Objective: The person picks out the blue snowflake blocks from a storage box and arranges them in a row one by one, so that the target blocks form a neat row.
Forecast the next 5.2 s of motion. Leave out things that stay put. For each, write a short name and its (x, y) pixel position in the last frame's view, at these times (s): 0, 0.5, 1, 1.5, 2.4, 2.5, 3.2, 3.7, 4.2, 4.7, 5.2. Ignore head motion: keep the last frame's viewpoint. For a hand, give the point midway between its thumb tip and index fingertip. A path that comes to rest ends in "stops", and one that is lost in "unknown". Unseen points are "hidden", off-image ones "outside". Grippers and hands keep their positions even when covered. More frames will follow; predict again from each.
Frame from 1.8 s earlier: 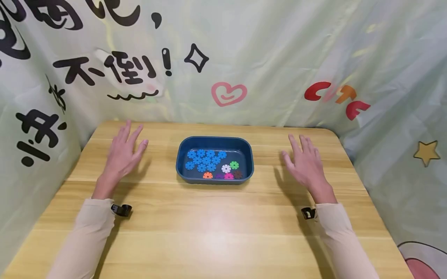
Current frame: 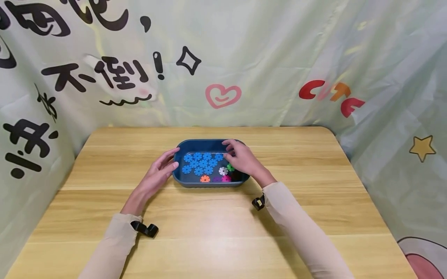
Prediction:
blue snowflake block: (219, 157) (219, 157) (218, 159) (220, 157) (224, 148) (225, 148) (233, 149) (244, 147) (251, 146) (255, 147) (256, 151)
right hand: (226, 149) (222, 155) (222, 159) (223, 154) (227, 147) (228, 148) (236, 149) (248, 148) (256, 147) (260, 147) (261, 152)

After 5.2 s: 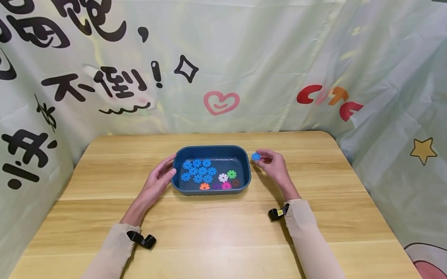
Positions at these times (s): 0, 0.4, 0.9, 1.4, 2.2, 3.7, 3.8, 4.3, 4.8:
right hand: (260, 158) (259, 161) (258, 161) (258, 162) (251, 151) (216, 168) stops

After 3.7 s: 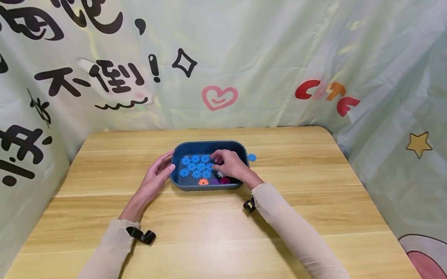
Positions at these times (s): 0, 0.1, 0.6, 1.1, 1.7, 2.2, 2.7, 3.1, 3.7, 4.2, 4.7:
blue snowflake block: (210, 167) (210, 167) (210, 167) (210, 166) (214, 157) (218, 152) (223, 153) (230, 153) (246, 149) (256, 149) (260, 153)
right hand: (215, 164) (214, 166) (212, 168) (212, 167) (217, 155) (221, 152) (227, 154) (234, 154) (250, 149) (260, 150) (265, 154)

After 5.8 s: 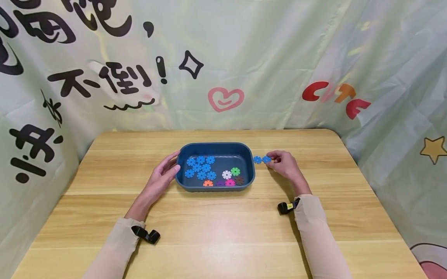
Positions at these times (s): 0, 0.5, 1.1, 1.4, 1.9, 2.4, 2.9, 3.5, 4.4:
blue snowflake block: (212, 175) (212, 175) (212, 175) (212, 175) (212, 175) (211, 175) (210, 175) (213, 165) (223, 160)
right hand: (272, 160) (270, 151) (247, 154) (235, 160) (219, 168) (214, 175) (214, 176) (215, 163) (226, 161)

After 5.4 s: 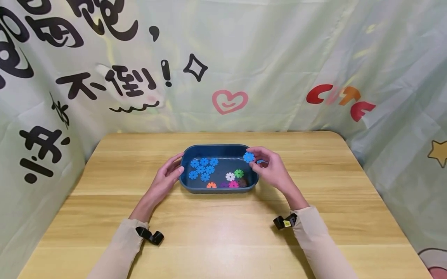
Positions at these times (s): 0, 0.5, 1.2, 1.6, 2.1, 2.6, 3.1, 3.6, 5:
blue snowflake block: (249, 157) (257, 155) (272, 152) (277, 154) (280, 159) (279, 162) stops
right hand: (253, 157) (261, 156) (275, 153) (282, 154) (285, 160) (284, 162) (283, 162) (281, 156) (238, 159)

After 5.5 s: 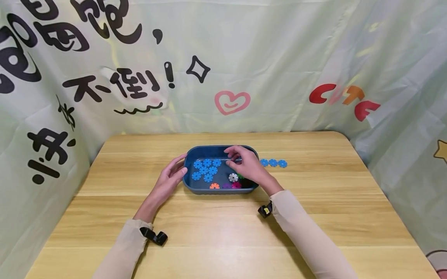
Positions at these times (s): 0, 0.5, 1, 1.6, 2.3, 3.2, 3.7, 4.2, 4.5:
blue snowflake block: (217, 163) (217, 163) (222, 166) (223, 168) (224, 159) (232, 153) (239, 155) (247, 155) (254, 155)
right hand: (229, 158) (221, 162) (224, 166) (225, 168) (227, 159) (235, 154) (241, 156) (251, 156) (257, 156)

